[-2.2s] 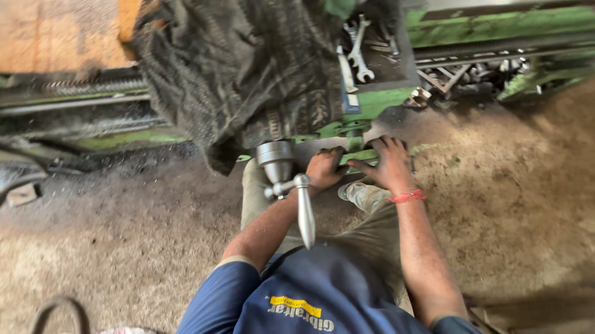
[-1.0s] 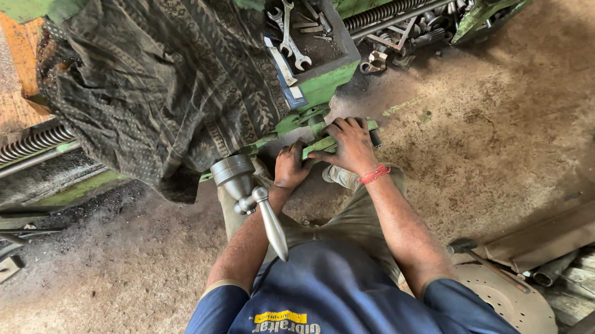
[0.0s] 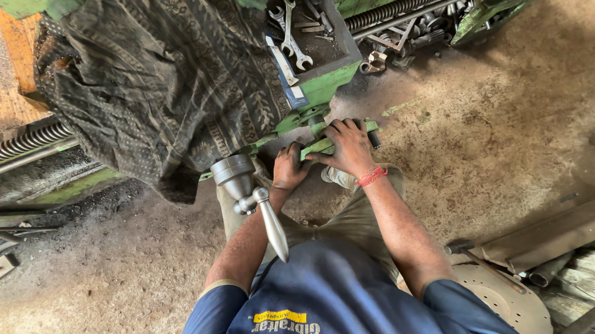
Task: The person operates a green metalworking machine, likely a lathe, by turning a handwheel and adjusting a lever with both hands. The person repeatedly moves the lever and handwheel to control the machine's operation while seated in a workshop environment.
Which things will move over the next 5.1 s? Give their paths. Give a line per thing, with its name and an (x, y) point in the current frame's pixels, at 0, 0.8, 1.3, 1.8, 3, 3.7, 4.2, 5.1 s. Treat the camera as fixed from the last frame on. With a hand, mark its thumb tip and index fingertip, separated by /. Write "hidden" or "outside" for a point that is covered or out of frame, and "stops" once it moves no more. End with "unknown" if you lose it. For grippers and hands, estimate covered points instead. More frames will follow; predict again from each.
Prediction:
left hand: (310, 160)/(302, 147) (309, 161)/(301, 149) (309, 162)/(300, 151) (306, 163)/(297, 152) (304, 165)/(294, 151) (303, 165)/(293, 151) (302, 166)/(290, 147) (301, 167)/(292, 152)
right hand: (308, 163)/(327, 133) (307, 165)/(324, 134) (305, 166)/(322, 135) (304, 166)/(320, 136) (302, 166)/(318, 138) (300, 167)/(316, 141) stops

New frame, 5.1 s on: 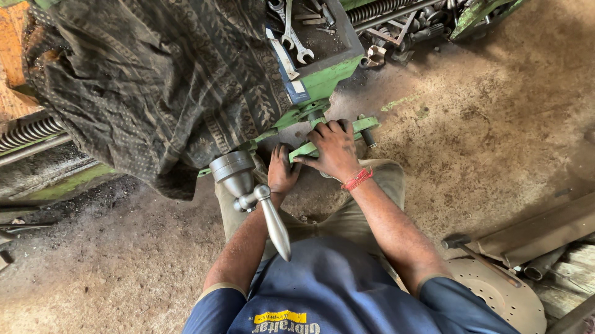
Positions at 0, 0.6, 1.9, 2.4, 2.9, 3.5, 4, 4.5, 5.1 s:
right hand: (296, 163)/(310, 136) (295, 164)/(306, 136) (294, 166)/(305, 138) (293, 167)/(305, 141) (293, 168)/(306, 147) (291, 171)/(304, 149) (290, 172)/(304, 151) (279, 169)/(292, 137) (279, 161)/(285, 131)

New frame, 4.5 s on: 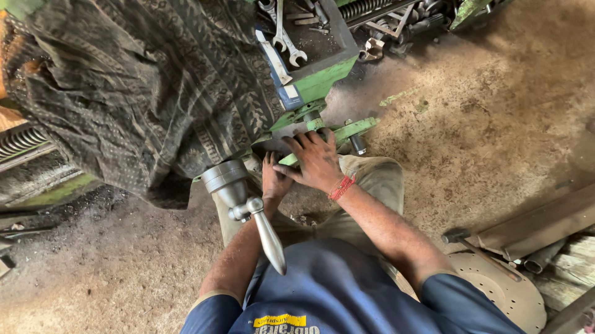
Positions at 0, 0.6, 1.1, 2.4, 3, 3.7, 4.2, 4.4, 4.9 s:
left hand: (294, 167)/(281, 151) (295, 156)/(289, 147) (299, 152)/(289, 141) (294, 153)/(285, 143) (294, 155)/(284, 144) stops
right hand: (276, 170)/(288, 137) (276, 162)/(281, 132) (304, 150)/(313, 129) (304, 152)/(320, 123) (303, 154)/(319, 126) stops

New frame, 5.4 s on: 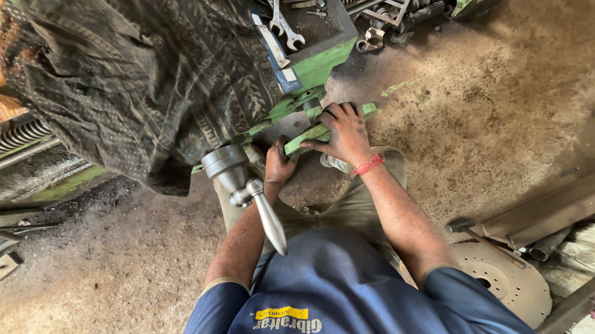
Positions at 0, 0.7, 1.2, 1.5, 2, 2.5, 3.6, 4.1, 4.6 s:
right hand: (304, 148)/(320, 120) (303, 150)/(320, 123) (303, 151)/(320, 123) (304, 151)/(321, 125) (303, 153)/(320, 128) (301, 153)/(316, 128) (296, 155)/(314, 125) (295, 155)/(313, 125) (293, 154)/(309, 125)

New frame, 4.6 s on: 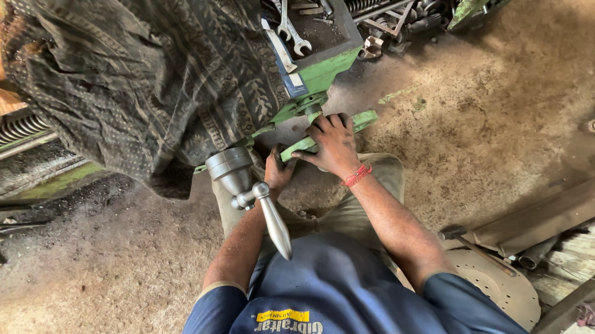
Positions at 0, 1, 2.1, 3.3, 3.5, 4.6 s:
left hand: (296, 157)/(288, 150) (304, 149)/(298, 134) (304, 146)/(295, 133) (303, 147)/(294, 137) stops
right hand: (292, 158)/(309, 129) (285, 148)/(293, 111) (305, 138)/(317, 121) (328, 120)/(339, 116) stops

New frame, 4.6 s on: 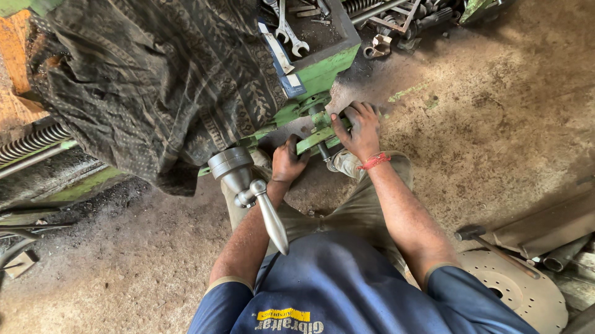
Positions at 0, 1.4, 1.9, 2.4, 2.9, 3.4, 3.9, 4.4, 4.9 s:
right hand: (334, 116)/(344, 116) (331, 120)/(341, 122) (330, 122)/(340, 122) (330, 124)/(339, 124) (329, 127)/(339, 127) (329, 128)/(337, 128) (327, 128)/(335, 126) (325, 129)/(333, 127) (323, 130)/(330, 130)

